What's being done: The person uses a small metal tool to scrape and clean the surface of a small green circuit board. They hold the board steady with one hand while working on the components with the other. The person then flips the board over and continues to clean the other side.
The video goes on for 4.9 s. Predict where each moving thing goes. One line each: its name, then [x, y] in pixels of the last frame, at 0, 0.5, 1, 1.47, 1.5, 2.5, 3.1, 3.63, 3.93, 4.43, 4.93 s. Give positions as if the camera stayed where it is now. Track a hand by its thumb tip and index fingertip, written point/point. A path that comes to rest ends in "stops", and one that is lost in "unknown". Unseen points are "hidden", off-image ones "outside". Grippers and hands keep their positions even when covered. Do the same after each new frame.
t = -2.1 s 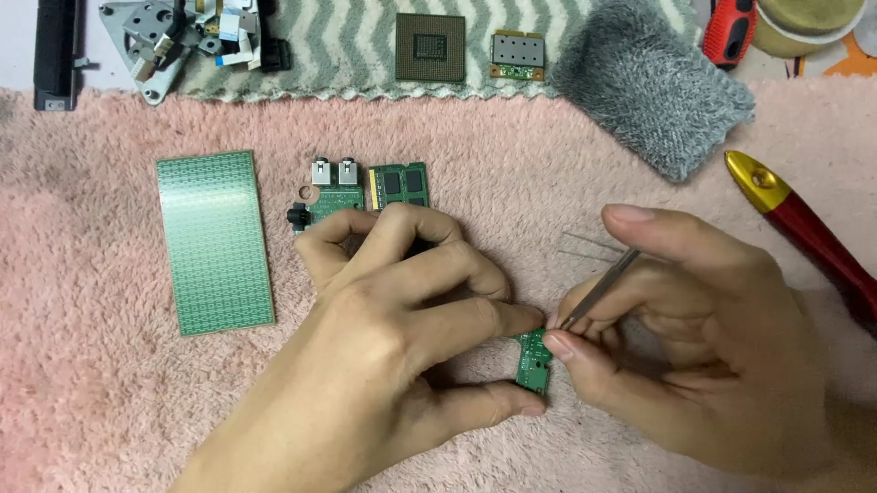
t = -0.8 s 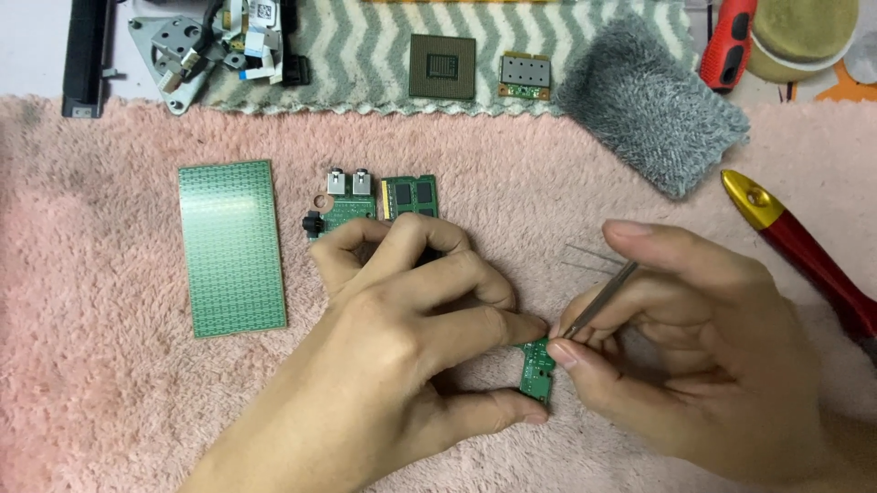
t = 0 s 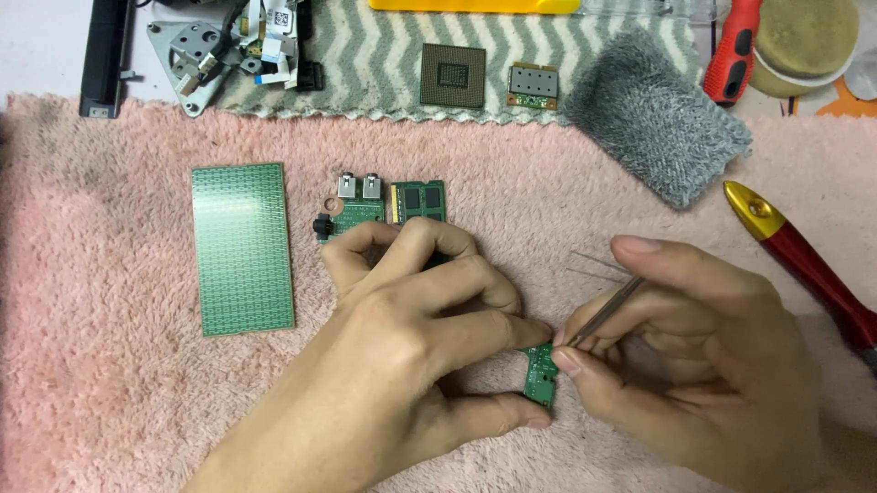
small green L-shaped circuit board: [540, 374] [541, 373] [541, 374] [541, 375] [540, 375] [543, 376] [541, 376] [555, 361] [557, 356] [563, 360] [541, 372]
silver precision screwdriver: [603, 314] [602, 305] [603, 304] [601, 308] [601, 308] [603, 310] [602, 306] [651, 295] hidden hidden hidden
left hand: [557, 432]/[550, 341] [556, 432]/[551, 336] [560, 433]/[551, 339] [555, 433]/[552, 339] [555, 434]/[551, 339] [558, 431]/[551, 345] [554, 433]/[552, 341] [564, 434]/[549, 333] [564, 440]/[549, 321] [567, 441]/[552, 325] [556, 440]/[541, 344]
right hand: [564, 372]/[616, 237] [562, 362]/[623, 227] [565, 364]/[621, 228] [565, 364]/[618, 233] [566, 366]/[616, 235] [565, 370]/[614, 238] [567, 365]/[618, 230] [607, 359]/[680, 205] [627, 368]/[682, 276] unknown

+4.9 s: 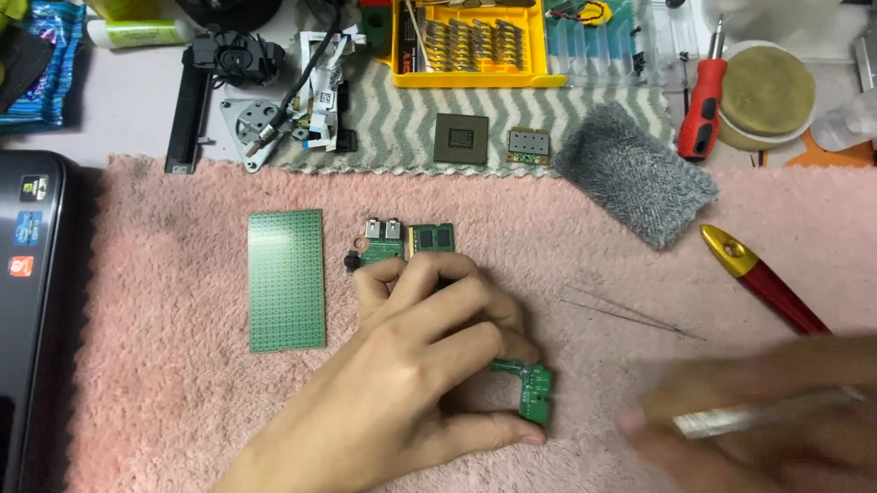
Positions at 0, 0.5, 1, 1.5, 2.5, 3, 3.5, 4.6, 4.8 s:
silver precision screwdriver: hidden [626, 411] [631, 412] [628, 406] [629, 408] [626, 407] [627, 407] [621, 380] [647, 369]

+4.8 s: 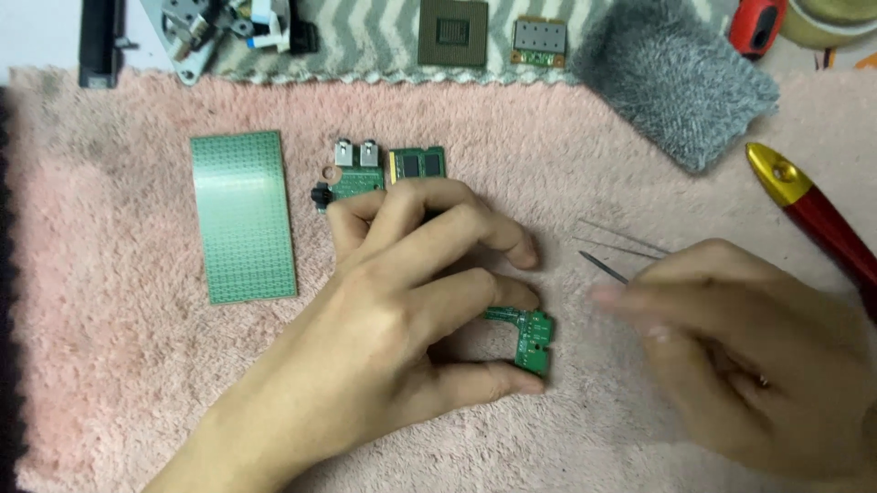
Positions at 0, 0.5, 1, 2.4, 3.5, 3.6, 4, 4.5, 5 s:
small green L-shaped circuit board: [533, 336] [560, 350] [559, 356] [524, 341] stops
silver precision screwdriver: [667, 315] [671, 304] [751, 308] [648, 399] stops
left hand: [547, 403]/[536, 313] [560, 429]/[549, 310] [557, 437]/[557, 314] [539, 392]/[523, 317] [537, 392]/[522, 317] [536, 390]/[521, 316] [539, 390]/[523, 317] stops
right hand: [654, 315]/[599, 301] [621, 304]/[595, 270] [679, 303]/[628, 285] [559, 357]/[613, 394] [563, 367]/[609, 396] [561, 367]/[607, 395] [559, 371]/[611, 398] stops

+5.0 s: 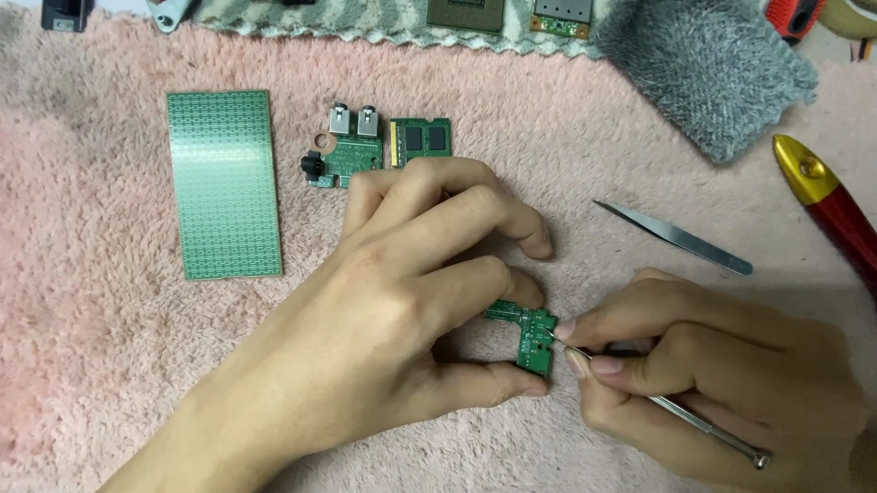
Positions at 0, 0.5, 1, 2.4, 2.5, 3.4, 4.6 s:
small green L-shaped circuit board: [534, 334] [530, 333] [526, 335] [562, 335] [560, 335] [545, 352] [526, 325]
silver precision screwdriver: [662, 401] [659, 396] [658, 397] [703, 385] [703, 385] [697, 385] [700, 375]
left hand: [554, 392]/[534, 310] [541, 394]/[527, 309] [540, 394]/[528, 308] [558, 411]/[569, 297] [550, 397]/[555, 301] [530, 359]/[509, 325] [549, 355]/[504, 304]
right hand: [571, 372]/[617, 395] [584, 371]/[613, 390] [583, 374]/[620, 391] [598, 357]/[629, 368] [595, 360]/[634, 371] [591, 364]/[629, 371] [595, 365]/[631, 365]

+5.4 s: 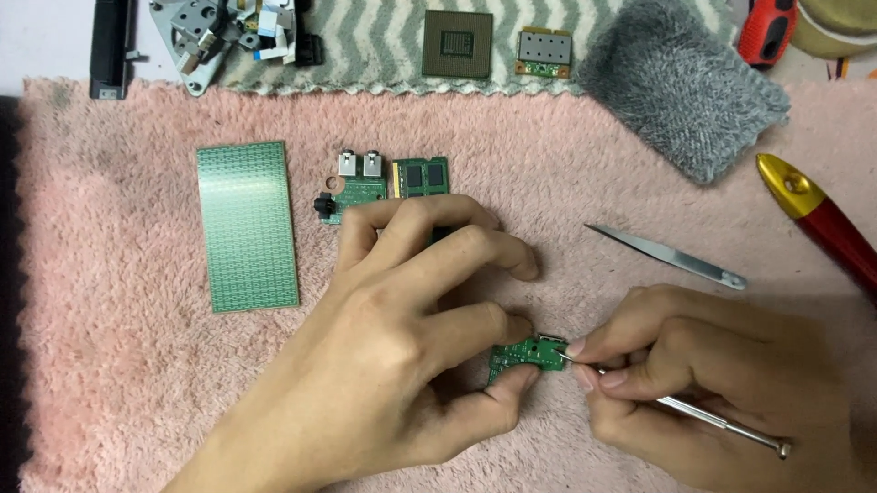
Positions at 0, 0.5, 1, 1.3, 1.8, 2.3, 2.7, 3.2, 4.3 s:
left hand: [550, 382]/[514, 347] [554, 379]/[512, 350] [561, 373]/[530, 335] [565, 373]/[518, 346] [568, 377]/[518, 348] [559, 371]/[528, 335] [560, 373]/[515, 349] [560, 376]/[514, 352] [557, 369]/[512, 354]
right hand: [573, 376]/[626, 399] [570, 372]/[633, 399] [571, 371]/[632, 403] [571, 372]/[627, 400] [573, 380]/[634, 402] [575, 391]/[628, 405] [576, 398]/[616, 399] [574, 397]/[615, 400] [575, 382]/[625, 402]

